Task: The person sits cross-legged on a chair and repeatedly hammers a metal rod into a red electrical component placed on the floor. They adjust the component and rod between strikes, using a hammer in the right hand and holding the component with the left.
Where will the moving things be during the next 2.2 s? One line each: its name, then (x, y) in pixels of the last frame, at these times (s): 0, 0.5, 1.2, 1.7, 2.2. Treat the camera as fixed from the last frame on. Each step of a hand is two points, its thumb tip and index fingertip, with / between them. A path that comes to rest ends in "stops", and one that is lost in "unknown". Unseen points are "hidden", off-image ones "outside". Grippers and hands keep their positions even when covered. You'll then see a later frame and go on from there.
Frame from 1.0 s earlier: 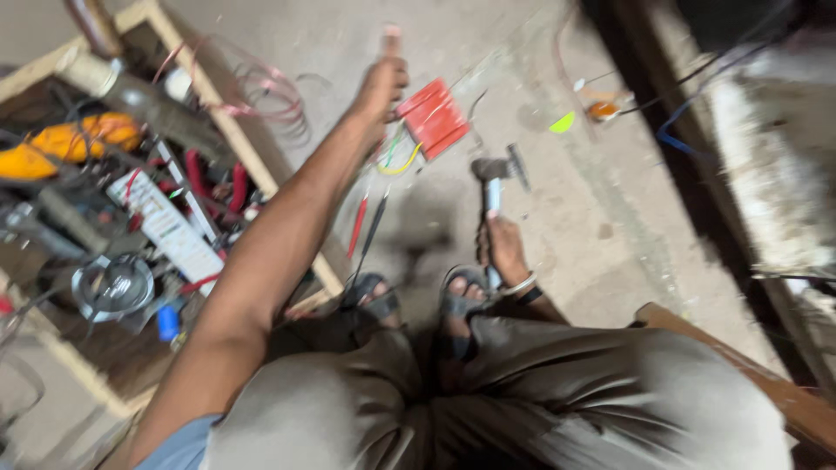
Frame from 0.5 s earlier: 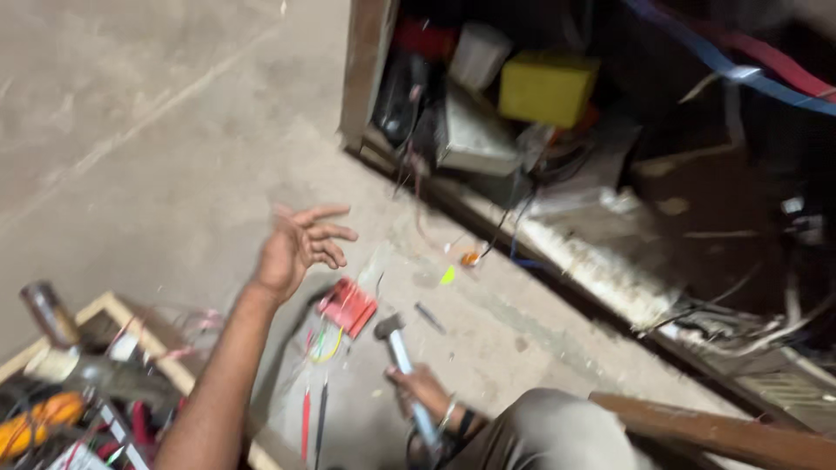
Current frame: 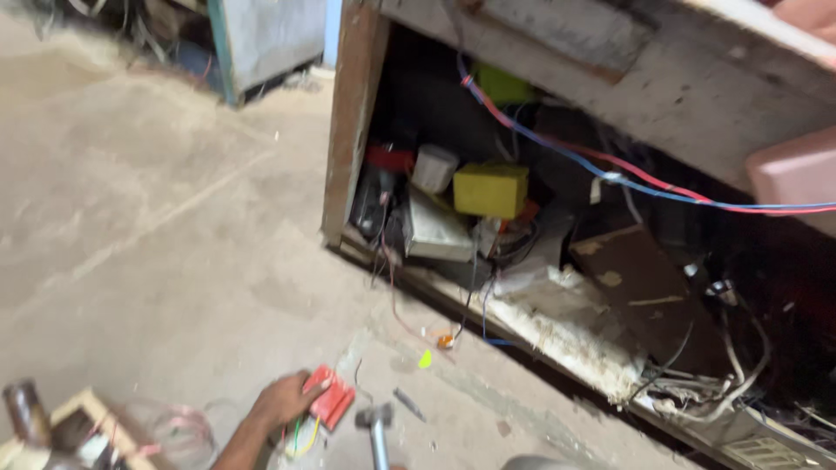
red electrical component with wires: (329, 397) (340, 349) (326, 310) (312, 321) (287, 310)
hammer with metal handle: (379, 444) (390, 434) (392, 376) (475, 290) (418, 303)
left hand: (326, 384)/(311, 382) (343, 360)/(343, 349) (331, 349)/(302, 316) (270, 349)/(233, 314) (299, 345)/(255, 306)
right hand: (352, 439)/(361, 453) (376, 449)/(376, 468) (381, 403)/(387, 408) (420, 315)/(425, 321) (419, 334)/(424, 351)

